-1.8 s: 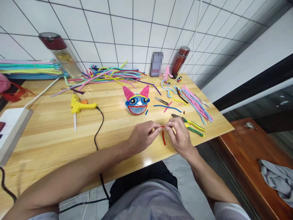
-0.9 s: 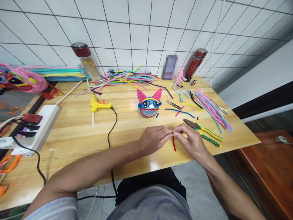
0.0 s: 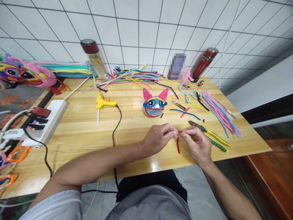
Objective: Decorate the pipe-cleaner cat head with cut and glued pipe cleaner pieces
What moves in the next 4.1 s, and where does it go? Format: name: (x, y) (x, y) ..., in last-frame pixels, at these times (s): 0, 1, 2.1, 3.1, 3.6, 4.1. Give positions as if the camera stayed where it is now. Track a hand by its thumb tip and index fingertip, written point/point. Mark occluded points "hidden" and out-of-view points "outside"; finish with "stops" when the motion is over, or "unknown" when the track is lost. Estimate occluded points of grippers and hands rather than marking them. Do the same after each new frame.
short thin red pipe cleaner piece: (179, 131) (178, 135) (179, 132) (177, 129) (176, 128) (174, 126)
left hand: (174, 133)/(176, 137) (177, 137)/(176, 138) (180, 131)/(175, 137) (176, 129)/(174, 132) (173, 127)/(173, 129) (171, 126)/(172, 125)
right hand: (182, 133)/(182, 134) (180, 135)/(179, 137) (181, 133)/(178, 133) (180, 129)/(179, 130) (180, 128)/(181, 131) (203, 133)/(204, 126)

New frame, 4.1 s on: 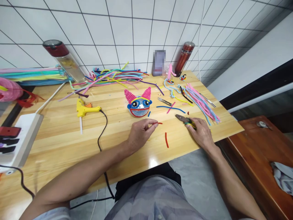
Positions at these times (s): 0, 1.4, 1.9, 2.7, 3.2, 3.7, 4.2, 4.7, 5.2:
pipe-cleaner cat head: (139, 105) (139, 105) (139, 105) (139, 105) (139, 105) (139, 105) (137, 106) (129, 105) (130, 104)
yellow hot glue gun: (84, 109) (84, 109) (84, 109) (83, 113) (135, 118) (172, 99) (172, 104) (159, 100) (160, 103)
short thin red pipe cleaner piece: (159, 123) (159, 123) (148, 131) stops
left hand: (156, 124)/(157, 124) (160, 124)/(156, 124) (65, 101)/(68, 106) (83, 101)/(76, 106) (126, 107)/(109, 109) (108, 113)/(111, 121) (144, 117)/(136, 102) (138, 114)/(127, 98) (138, 115)/(128, 97)
right hand: (188, 125)/(188, 118) (163, 124)/(162, 126) (153, 130)/(150, 130) (150, 134)/(146, 132) (140, 124)/(147, 105) (164, 111)/(167, 104) (169, 111)/(163, 111) (156, 110)/(153, 114) (158, 111)/(157, 116)

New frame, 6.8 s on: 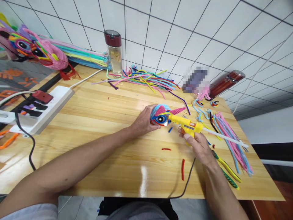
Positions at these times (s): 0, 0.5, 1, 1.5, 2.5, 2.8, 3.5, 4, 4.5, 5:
pipe-cleaner cat head: (162, 116) (162, 115) (162, 116) (163, 115) (166, 114) (167, 114) (167, 114) (156, 90) (180, 112) (200, 139)
yellow hot glue gun: (188, 125) (188, 125) (188, 125) (194, 124) (193, 122) (193, 122) (198, 123) (172, 117) (154, 115) (154, 115)
left hand: (160, 127)/(159, 106) (160, 127)/(159, 106) (160, 127)/(159, 105) (159, 126)/(158, 105) (159, 125)/(155, 106) (159, 125)/(155, 106) (160, 125)/(155, 107) (156, 103)/(140, 88) (169, 117)/(154, 93) (175, 137)/(164, 111)
right hand: (183, 133)/(177, 132) (183, 134)/(178, 133) (183, 133)/(178, 132) (188, 132)/(184, 132) (189, 130)/(184, 131) (189, 131)/(185, 133) (192, 129)/(186, 131) (172, 125)/(172, 116) (184, 140)/(179, 138) (185, 156)/(179, 152)

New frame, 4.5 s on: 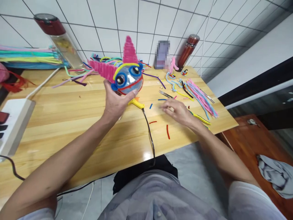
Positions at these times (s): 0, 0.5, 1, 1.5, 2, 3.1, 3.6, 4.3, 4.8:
pipe-cleaner cat head: (126, 75) (142, 92) (139, 109) (143, 115) (140, 114) (142, 116) stops
short thin red pipe cleaner piece: (153, 122) (153, 122) (159, 121) (157, 110) (165, 110) stops
longer red pipe cleaner piece: (168, 131) (168, 131) (168, 131) (168, 131) (168, 132) (145, 114) (144, 114) stops
left hand: (138, 92)/(118, 75) (151, 108)/(134, 89) (145, 120)/(132, 104) (146, 126)/(137, 108) stops
right hand: (161, 108)/(157, 109) (165, 121)/(161, 120) (163, 119)/(161, 122) (163, 110)/(159, 111) (170, 126)/(166, 127) (154, 112)/(148, 112) (154, 111)/(148, 113) (152, 112)/(147, 112) (150, 122)/(145, 118)

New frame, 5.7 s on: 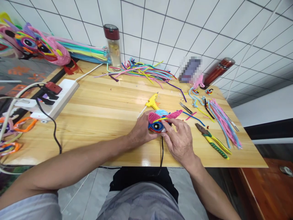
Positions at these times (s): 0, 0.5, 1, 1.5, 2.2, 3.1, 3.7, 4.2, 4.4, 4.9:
left hand: (161, 133)/(157, 113) (161, 133)/(158, 114) (163, 134)/(158, 114) (164, 135)/(158, 114) (159, 124)/(157, 112) (157, 122)/(155, 114) (159, 124)/(155, 114) stops
right hand: (163, 132)/(162, 121) (161, 132)/(160, 121) (159, 135)/(161, 120) (159, 135)/(160, 120) (159, 137)/(160, 121) (172, 127)/(172, 122) (170, 124)/(167, 123) (169, 123)/(167, 125) (168, 123)/(168, 126) (166, 122)/(167, 126)

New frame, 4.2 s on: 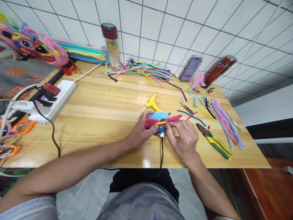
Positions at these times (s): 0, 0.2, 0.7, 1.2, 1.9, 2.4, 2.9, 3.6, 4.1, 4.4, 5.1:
right hand: (169, 124)/(167, 126) (167, 124)/(168, 127) (166, 123)/(166, 128) (165, 123)/(166, 128) (167, 128)/(165, 126) (165, 133)/(164, 125) (165, 132)/(165, 124) (163, 135)/(164, 124) (163, 136)/(165, 124) (172, 137)/(177, 125) (162, 135)/(168, 121)

